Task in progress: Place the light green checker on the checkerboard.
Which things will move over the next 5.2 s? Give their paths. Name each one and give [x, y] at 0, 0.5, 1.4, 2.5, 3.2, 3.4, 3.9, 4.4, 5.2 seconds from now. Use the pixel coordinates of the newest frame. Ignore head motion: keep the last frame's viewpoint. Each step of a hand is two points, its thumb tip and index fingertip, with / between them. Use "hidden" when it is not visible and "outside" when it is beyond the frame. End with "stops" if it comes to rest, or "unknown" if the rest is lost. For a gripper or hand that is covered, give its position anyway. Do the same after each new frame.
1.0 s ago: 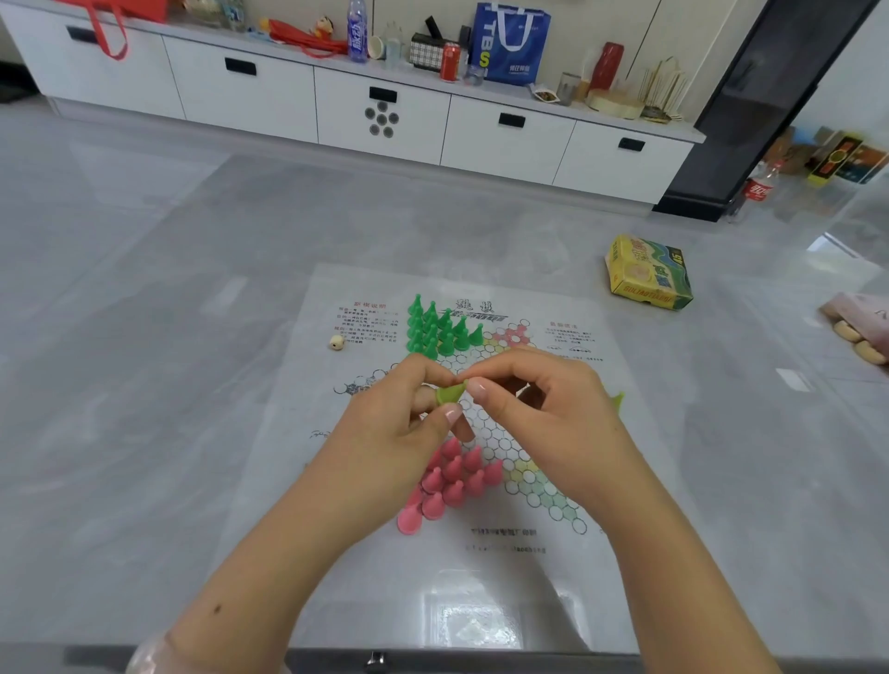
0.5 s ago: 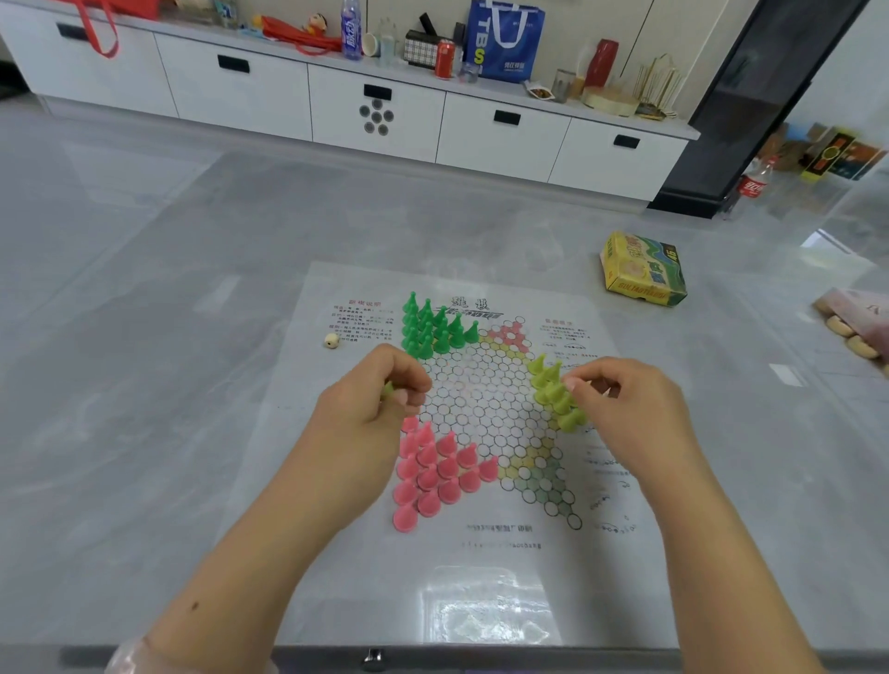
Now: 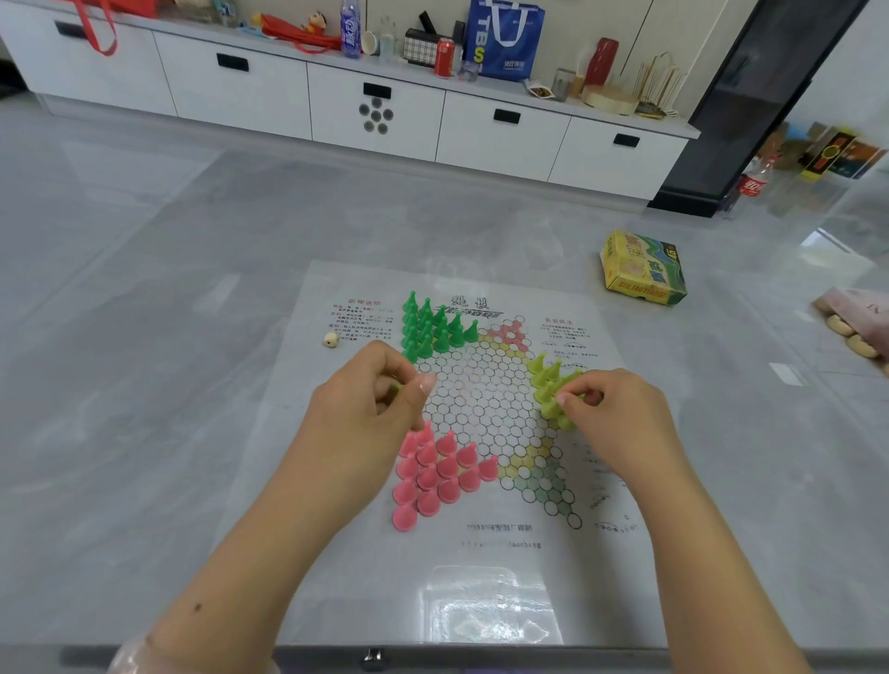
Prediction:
light green cone checker: [397, 390] [409, 389] [520, 438] [595, 405] [553, 430] [551, 429] [551, 429] hidden hidden
small white die: [331, 339] [331, 339] [331, 339] [331, 339] [331, 339] [331, 339] [331, 339] [387, 359] [474, 389]
left hand: [428, 369]/[424, 385] [434, 379]/[428, 384] [426, 392]/[440, 385] [359, 445]/[353, 376] [362, 449]/[354, 380] [360, 449]/[352, 380] [363, 443]/[356, 381] [351, 437]/[351, 387] [372, 442]/[370, 389]
right hand: [566, 387]/[553, 393] [560, 389]/[549, 394] [504, 376]/[485, 375] [581, 408]/[589, 402] [562, 414]/[548, 414] [562, 414]/[546, 412] [561, 399]/[548, 389] [336, 327]/[318, 319] [470, 384]/[471, 383]

